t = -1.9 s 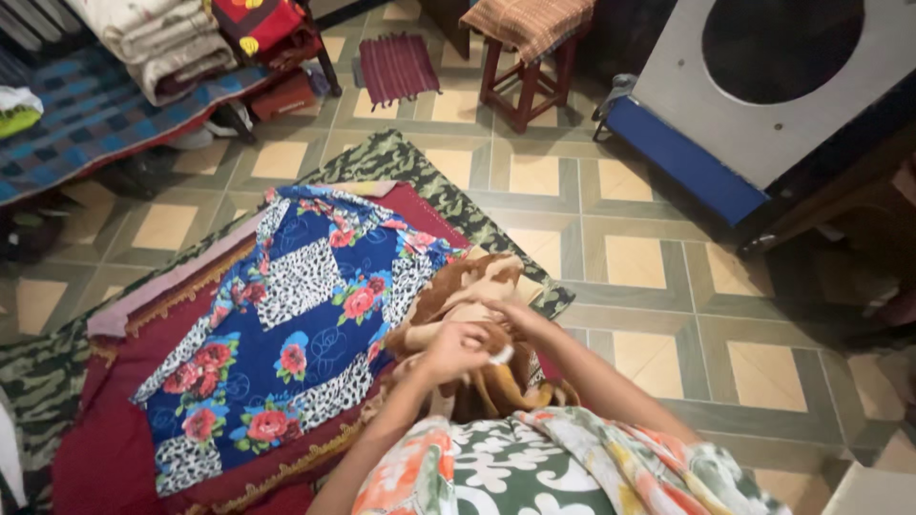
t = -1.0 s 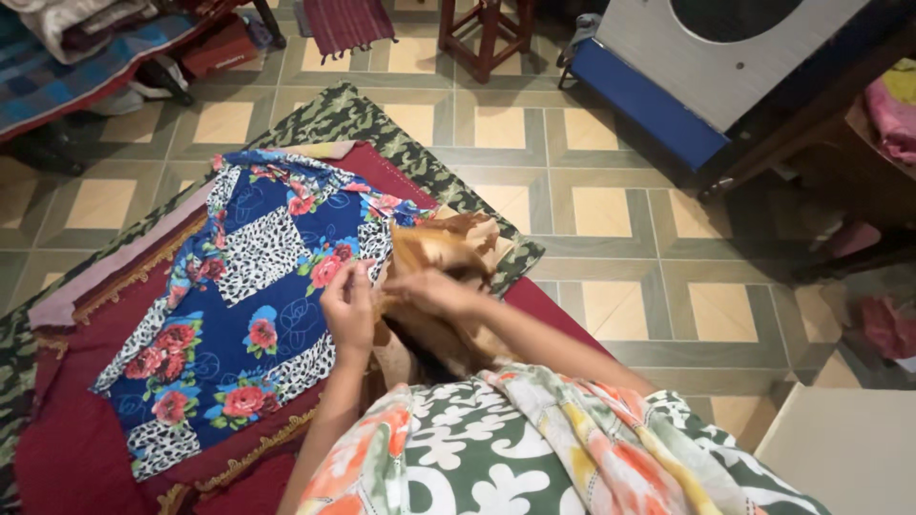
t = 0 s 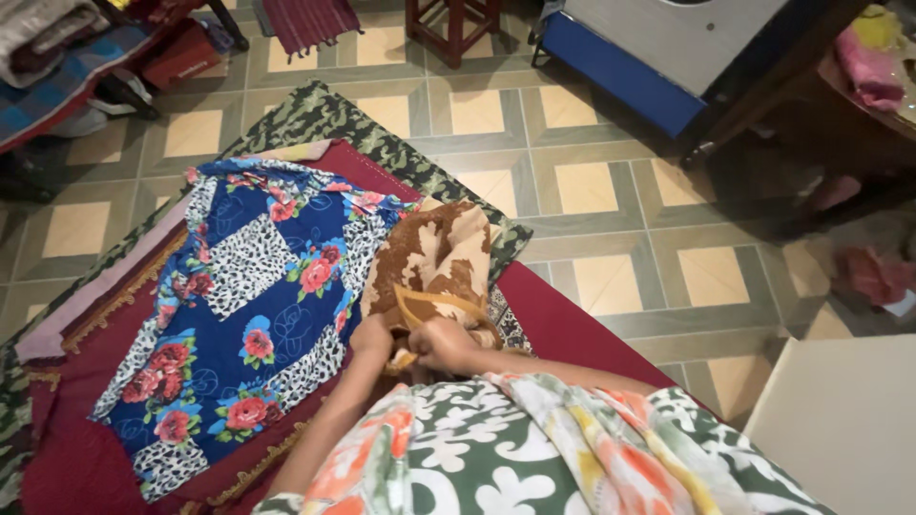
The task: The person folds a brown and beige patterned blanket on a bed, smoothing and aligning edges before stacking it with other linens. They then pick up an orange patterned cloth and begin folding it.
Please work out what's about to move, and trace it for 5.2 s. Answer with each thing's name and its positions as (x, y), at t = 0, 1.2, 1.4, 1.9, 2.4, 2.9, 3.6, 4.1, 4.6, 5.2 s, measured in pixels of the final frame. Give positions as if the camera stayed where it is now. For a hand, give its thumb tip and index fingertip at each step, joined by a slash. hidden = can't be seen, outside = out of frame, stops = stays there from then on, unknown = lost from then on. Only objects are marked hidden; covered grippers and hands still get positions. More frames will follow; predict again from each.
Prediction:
brown and beige patterned blanket: (429, 283) (427, 302) (429, 300) (430, 287) (425, 289) (420, 304) (406, 296) (396, 253) (402, 237) (319, 108)
left hand: (390, 328)/(384, 328) (395, 290)/(402, 295) (378, 294)/(376, 283) (404, 315)/(384, 287) (406, 312)/(410, 297) (396, 301)/(392, 294) (345, 299)/(322, 273) (384, 287)/(367, 270) (368, 237)/(350, 233) outside
right hand: (419, 361)/(418, 350) (412, 365)/(402, 355) (407, 359)/(406, 343) (413, 324)/(411, 320) (414, 331)/(415, 334) (416, 297)/(408, 278) (358, 216)/(367, 201) (331, 112)/(339, 94) (372, 79)/(384, 67) outside

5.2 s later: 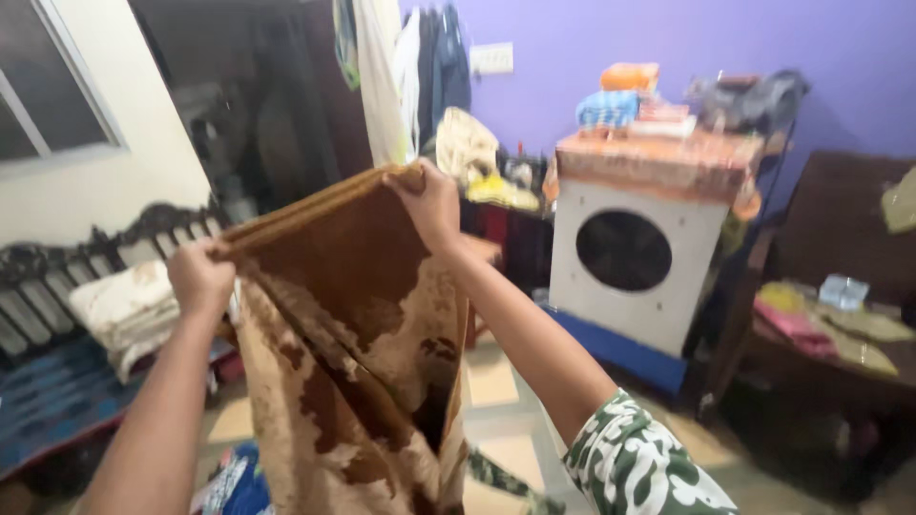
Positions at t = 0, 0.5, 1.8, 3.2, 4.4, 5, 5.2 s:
brown and beige patterned blanket: (361, 358) (381, 246) (419, 501) (463, 510) (461, 496) outside outside
left hand: (229, 263)/(234, 249) (260, 128)/(254, 114) (369, 442)/(371, 439) outside (399, 438)/(401, 412) (425, 497)/(430, 487) outside
right hand: (392, 184)/(413, 179) outside/(471, 6) (405, 396)/(410, 373) (497, 437)/(497, 415) (530, 412)/(549, 379) (458, 481)/(460, 467) (461, 483)/(463, 466)

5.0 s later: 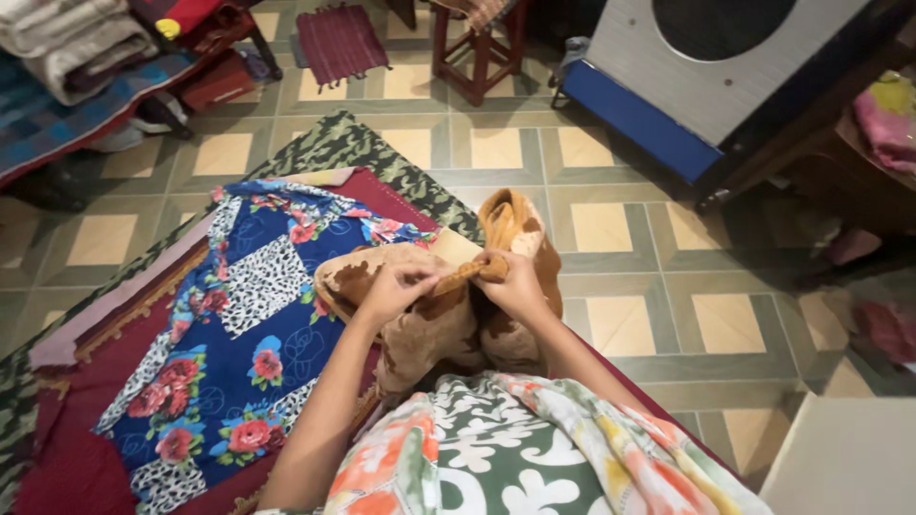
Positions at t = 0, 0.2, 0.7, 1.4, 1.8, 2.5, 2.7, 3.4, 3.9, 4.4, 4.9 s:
brown and beige patterned blanket: (447, 312) (449, 307) (447, 299) (456, 302) (475, 302) (456, 295) (455, 297) (454, 294) (475, 299) (430, 322) (351, 240)
left hand: (438, 284)/(443, 276) (429, 311)/(436, 300) (286, 289)/(281, 278) (219, 272)/(211, 258) (197, 284)/(195, 282) (470, 343)/(444, 304) (422, 313)/(419, 296) (430, 336)/(415, 326) (346, 291)/(354, 271) (313, 294)/(318, 285) (241, 157)/(225, 153)
right hand: (474, 277)/(478, 264) (482, 283)/(485, 268) (549, 245)/(548, 226) (599, 238)/(600, 226) (585, 230)/(588, 219) (547, 243)/(544, 228) (542, 241)/(540, 228) (518, 244)/(522, 232) (560, 234)/(562, 223) (505, 270)/(516, 255) (406, 112)/(403, 103)

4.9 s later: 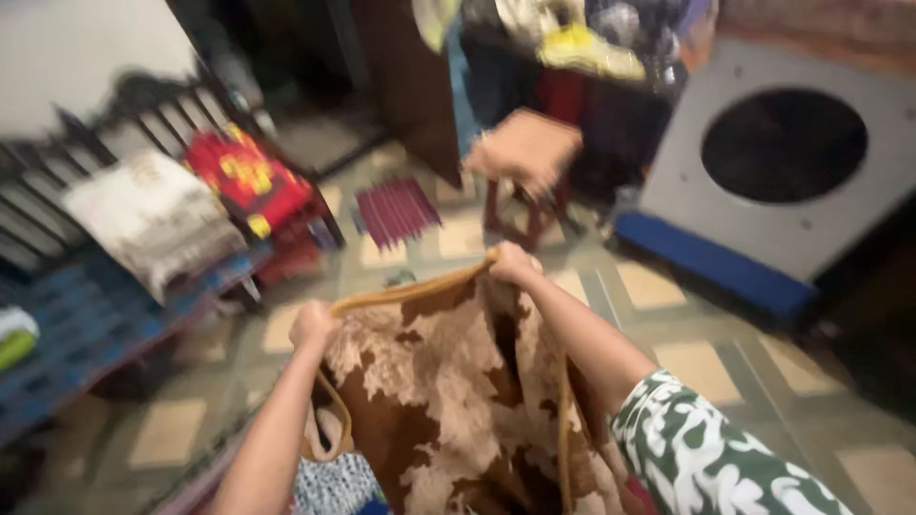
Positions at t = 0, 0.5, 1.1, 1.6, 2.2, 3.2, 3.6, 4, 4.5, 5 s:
brown and beige patterned blanket: (444, 393) (377, 193) (378, 317) (439, 312) (437, 313) (440, 319) (440, 319) (449, 311) (434, 332) (429, 328)
left hand: (349, 316)/(334, 312) (160, 71)/(150, 61) (169, 301)/(145, 301) (491, 359)/(482, 328) (474, 358)/(486, 333) (472, 361)/(491, 328) (483, 356)/(496, 328) (410, 298)/(400, 297) (453, 338)/(433, 347) (465, 365)/(459, 376)
right hand: (496, 270)/(491, 260) (511, 32)/(523, 7) (549, 187)/(558, 183) (468, 335)/(479, 336) (499, 347)/(492, 338) (504, 313)/(502, 320) (509, 343)/(494, 353) (471, 334)/(472, 341) (453, 378)/(458, 374) (463, 379)/(453, 378)

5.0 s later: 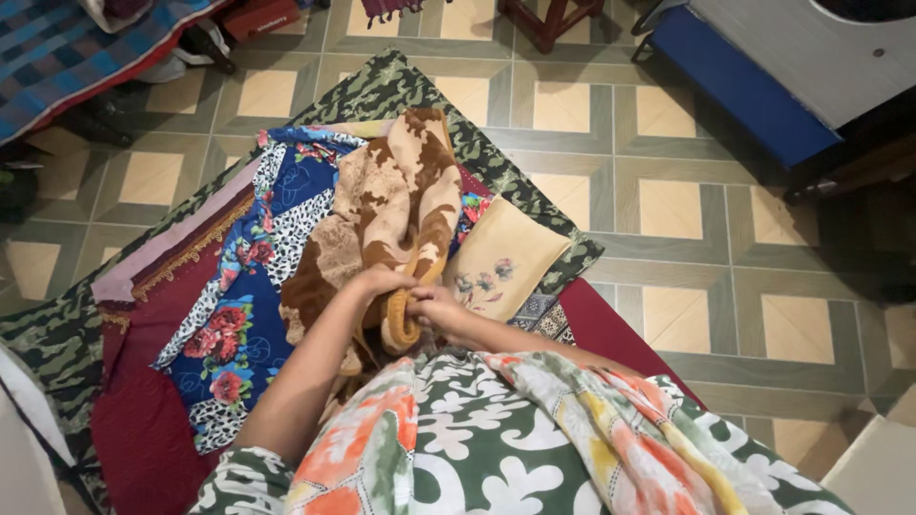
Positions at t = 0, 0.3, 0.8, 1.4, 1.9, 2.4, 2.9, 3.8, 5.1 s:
brown and beige patterned blanket: (381, 243) (379, 239) (381, 241) (378, 255) (369, 256) (375, 251) (384, 256) (375, 279) (383, 287)
left hand: (416, 283)/(412, 288) (386, 290)/(391, 289) (427, 302)/(418, 295) (419, 345)/(415, 339) (363, 363)/(370, 340) (348, 283)/(354, 268) (371, 296)/(383, 281) (305, 349)/(320, 335) (315, 363)/(327, 309)
right hand: (407, 306)/(399, 302) (425, 289)/(402, 291) (418, 298)/(415, 300) (416, 279)/(427, 287) (383, 227)/(386, 238) (425, 274)/(410, 286) (435, 234)/(418, 236) (424, 221)/(396, 232) (471, 226)/(467, 230)

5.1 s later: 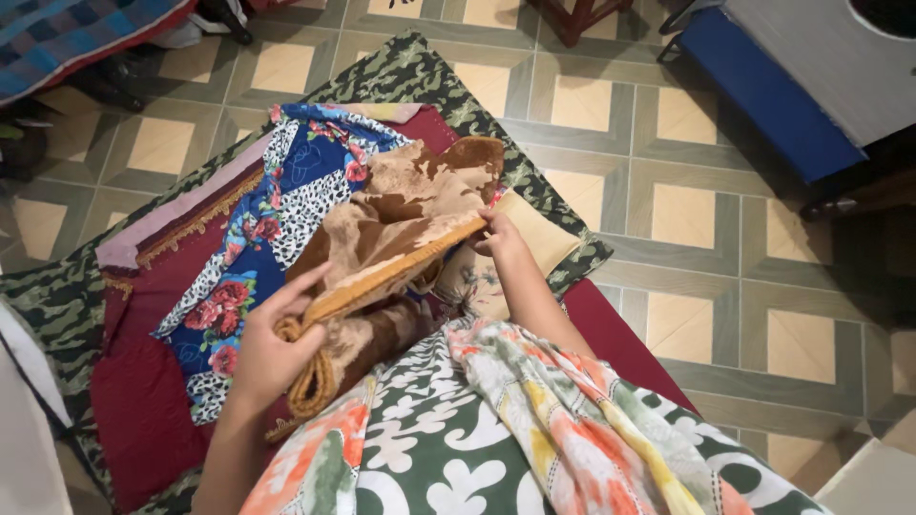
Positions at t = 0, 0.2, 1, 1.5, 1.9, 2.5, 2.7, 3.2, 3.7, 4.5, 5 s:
brown and beige patterned blanket: (386, 260) (378, 262) (405, 225) (408, 234) (409, 243) (440, 246) (436, 246) (436, 249) stops
left hand: (317, 328)/(330, 276) (251, 275)/(257, 250) (412, 265)/(397, 242) (412, 311)/(405, 305) (398, 322)/(390, 313) (382, 297)/(373, 289) (395, 299)/(385, 290) (413, 326)/(408, 313) (413, 302)/(404, 292) (429, 310)/(424, 297) (412, 311)/(408, 296)
right hand: (478, 207)/(474, 210) (453, 202)/(456, 201) (404, 232)/(410, 234) (439, 237)/(423, 237) (513, 230)/(487, 232) (536, 215)/(527, 221) (419, 250)/(410, 283) (485, 238)/(470, 245) (500, 279)/(496, 282) (501, 271)/(489, 270) (494, 282)/(489, 279)

